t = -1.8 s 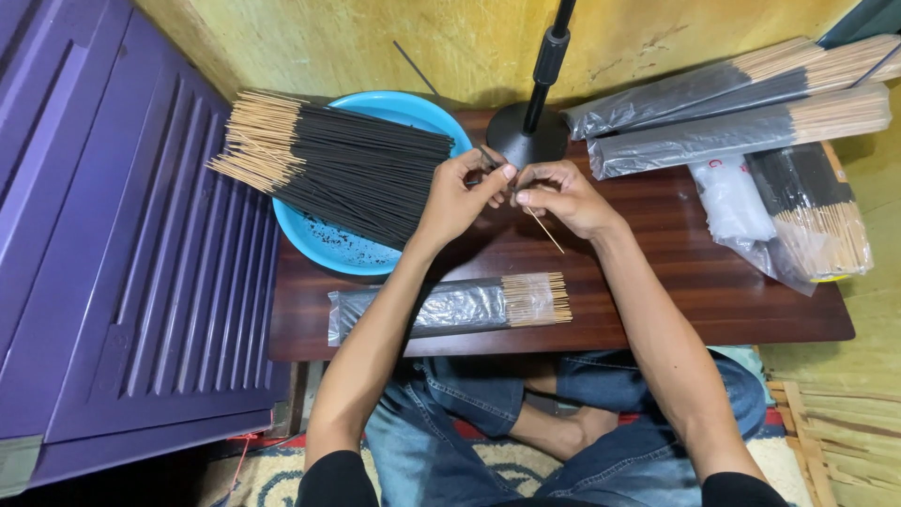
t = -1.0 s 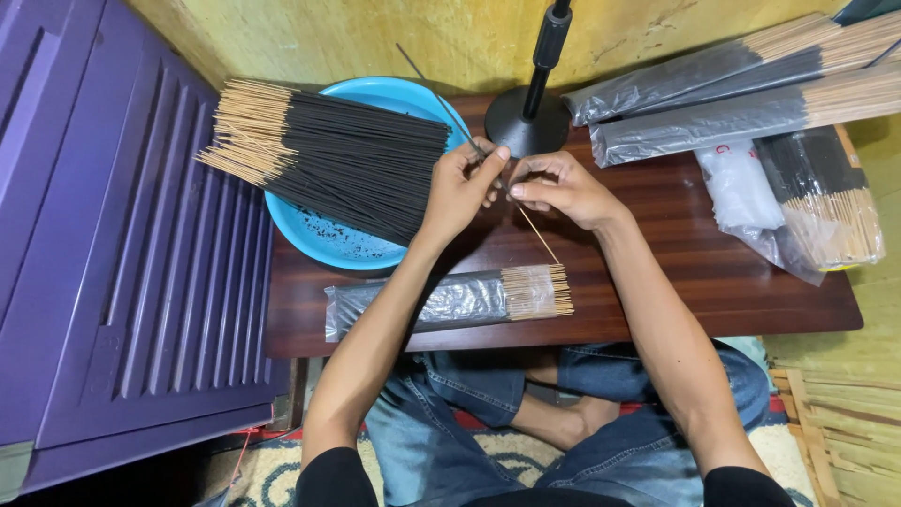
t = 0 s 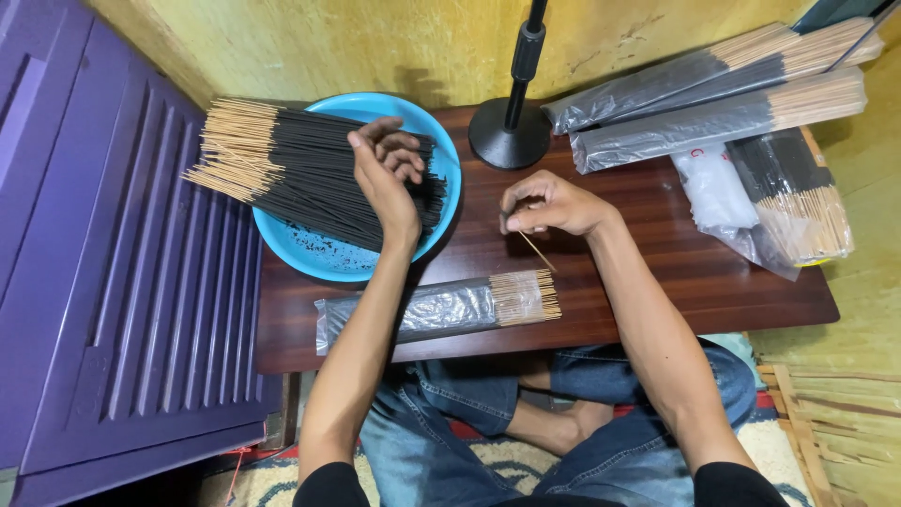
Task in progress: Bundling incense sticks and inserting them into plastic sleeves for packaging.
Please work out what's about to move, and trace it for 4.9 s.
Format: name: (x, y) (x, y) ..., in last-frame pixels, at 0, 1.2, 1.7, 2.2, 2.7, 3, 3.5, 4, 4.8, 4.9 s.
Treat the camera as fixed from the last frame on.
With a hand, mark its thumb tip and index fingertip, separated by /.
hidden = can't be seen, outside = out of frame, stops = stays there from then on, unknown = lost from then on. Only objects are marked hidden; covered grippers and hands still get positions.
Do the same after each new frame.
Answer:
black incense stick with bamboo end: (480, 196) (565, 112) (571, 136) (570, 138) (574, 131) (577, 131) (583, 128) (578, 132) (566, 117) (563, 118)
left hand: (348, 136)/(398, 121) (516, 192)/(510, 191) (499, 176)/(499, 173) (495, 168)/(492, 165) (485, 163)/(483, 159) (484, 163)/(480, 158) (484, 161)/(480, 157) (482, 163)/(479, 158) (498, 180)/(500, 164) (502, 183)/(503, 164)
right hand: (509, 226)/(503, 223) (523, 160)/(516, 162) (529, 154)/(519, 156) (534, 147)/(525, 142) (551, 130)/(543, 131) (572, 120)/(562, 128) (638, 103)/(592, 116) (668, 113)/(625, 108) (559, 120)/(548, 124) (538, 139)/(534, 139)

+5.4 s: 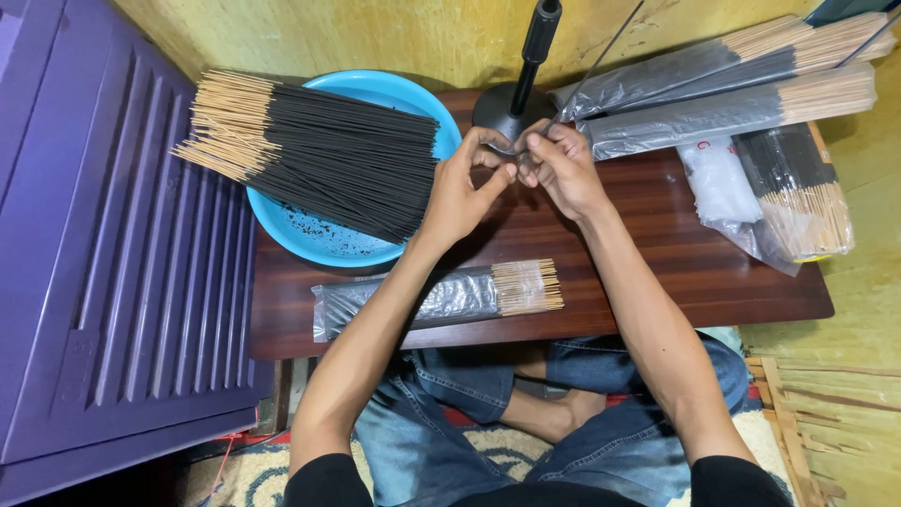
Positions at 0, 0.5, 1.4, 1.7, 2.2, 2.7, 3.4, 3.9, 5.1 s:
black incense stick with bamboo end: (565, 108) (549, 132) (532, 167) (527, 183) (515, 218) (507, 239) (492, 172) (454, 120) (525, 151)
left hand: (512, 170)/(509, 148) (519, 188)/(525, 168) (526, 194)/(533, 185) (524, 194)/(531, 187) (524, 200)/(532, 195) (525, 201)/(528, 202) (434, 117)/(440, 111) (513, 153)/(509, 146) (488, 145)/(489, 137)
right hand: (532, 136)/(523, 143) (550, 121)/(534, 133) (540, 140)/(530, 146) (541, 137)/(531, 144) (542, 137)/(531, 142) (558, 114)/(540, 118) (542, 131)/(525, 157) (512, 160)/(507, 169) (575, 166)/(573, 156)

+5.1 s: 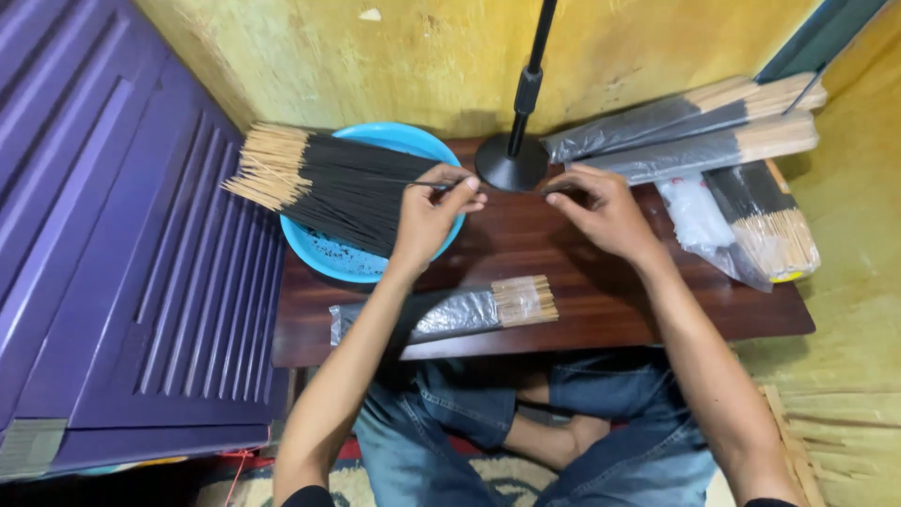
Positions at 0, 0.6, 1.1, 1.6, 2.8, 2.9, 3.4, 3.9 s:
black incense stick with bamboo end: (507, 189) (629, 294) (634, 294) (641, 290) (516, 286) (526, 284) stops
left hand: (475, 183)/(477, 178) (448, 359)/(438, 305) (438, 361)/(439, 303) (432, 364)/(440, 306) (428, 364)/(428, 301) (427, 364)/(424, 300) (434, 371)/(431, 304) (434, 364)/(432, 300)
right hand: (550, 201)/(547, 192) (700, 299)/(698, 289) (714, 301)/(710, 289) (732, 305)/(728, 291) (605, 285)/(601, 272) (616, 284)/(615, 273) (621, 281)/(619, 275) (624, 284)/(618, 272)

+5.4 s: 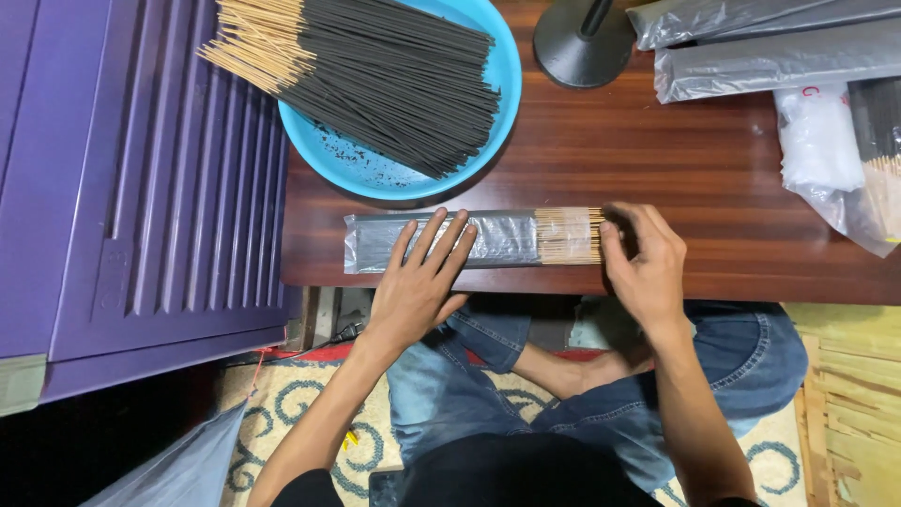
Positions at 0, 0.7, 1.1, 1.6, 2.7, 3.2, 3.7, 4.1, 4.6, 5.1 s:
black incense stick with bamboo end: hidden hidden hidden outside (483, 6) (479, 9) (472, 12) (469, 11) outside (513, 10)
left hand: (466, 291)/(476, 225) (499, 300)/(473, 235) (493, 295)/(492, 259) (539, 157)/(540, 100) (556, 76)/(558, 63) (554, 74)/(555, 61) (530, 50)/(529, 40) outside (531, 59)/(524, 19) (553, 89)/(555, 74)
right hand: (605, 224)/(602, 209) (303, 59)/(301, 51) (290, 28)/(283, 14) outside (558, 88)/(550, 80) (562, 87)/(553, 81) (564, 86)/(557, 83) (576, 85)/(568, 83) (565, 87)/(561, 81) (555, 112)/(556, 99)

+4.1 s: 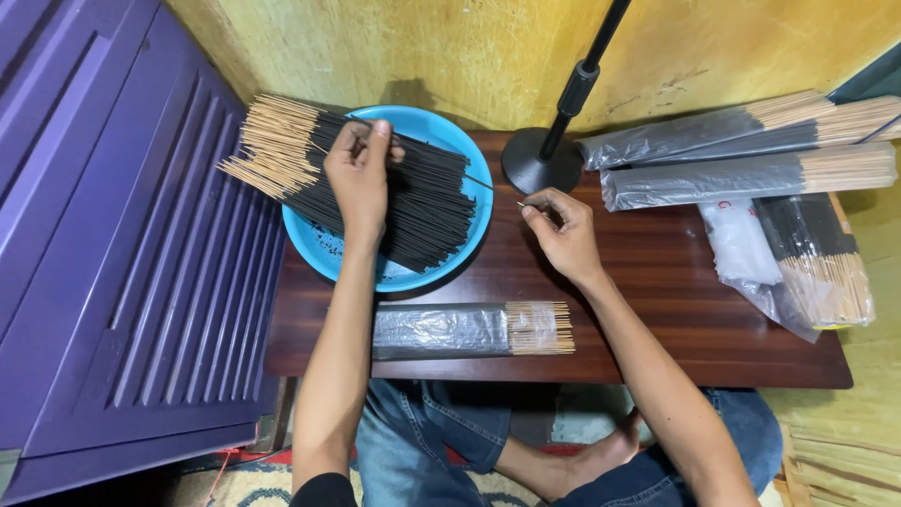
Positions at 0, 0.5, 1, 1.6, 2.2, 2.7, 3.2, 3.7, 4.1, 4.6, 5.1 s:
black incense stick with bamboo end: (434, 156) (480, 136) (470, 156) (479, 176) (478, 193) (486, 200) (470, 215) (548, 170) (577, 179) (578, 182) (580, 170)
left hand: (382, 123)/(387, 130) (486, 193)/(479, 163) (506, 217)/(507, 204) (498, 203)/(498, 198) (436, 149)/(447, 142) (504, 220)/(503, 220) (386, 135)/(419, 146) (513, 253)/(512, 239) (515, 257)/(514, 231) (474, 196)/(480, 190) (474, 192)/(476, 184)
right hand: (527, 211)/(520, 210) (516, 214)/(513, 209) (511, 233)/(511, 222) (508, 240)/(507, 237) (518, 251)/(510, 254) (510, 268)/(506, 266) (511, 288)/(508, 285) (519, 247)/(522, 242) (527, 233)/(523, 224) (592, 177)/(584, 179) (684, 165)/(631, 149)

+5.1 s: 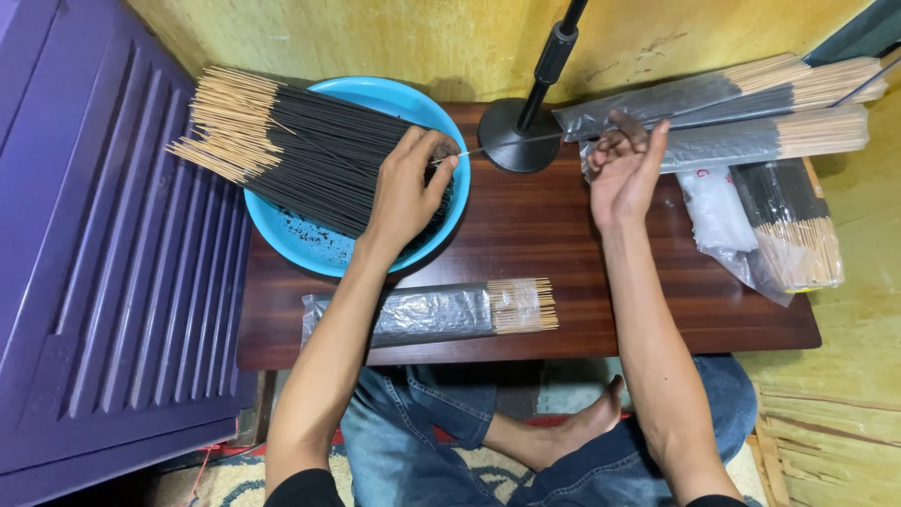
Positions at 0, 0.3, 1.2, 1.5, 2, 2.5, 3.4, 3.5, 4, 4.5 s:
black incense stick with bamboo end: (566, 134) (574, 133) (556, 164) (556, 165) (556, 166) (554, 166) (554, 164) (554, 164) (554, 165) (567, 147)
left hand: (456, 161)/(458, 152) (483, 184)/(486, 175) (496, 190)/(497, 181) (495, 190)/(494, 181) (495, 190)/(492, 184) (492, 194)/(487, 187) (483, 176)/(484, 168) (486, 176)/(485, 169) (499, 186)/(496, 182) (439, 151)/(458, 161)
right hand: (672, 125)/(618, 111) (531, 169)/(525, 151) (514, 184)/(507, 175) (513, 183)/(506, 173) (511, 185)/(506, 174) (506, 188)/(501, 179) (513, 182)/(506, 171) (513, 181)/(506, 170) (514, 181)/(507, 170) (526, 171)/(521, 163)

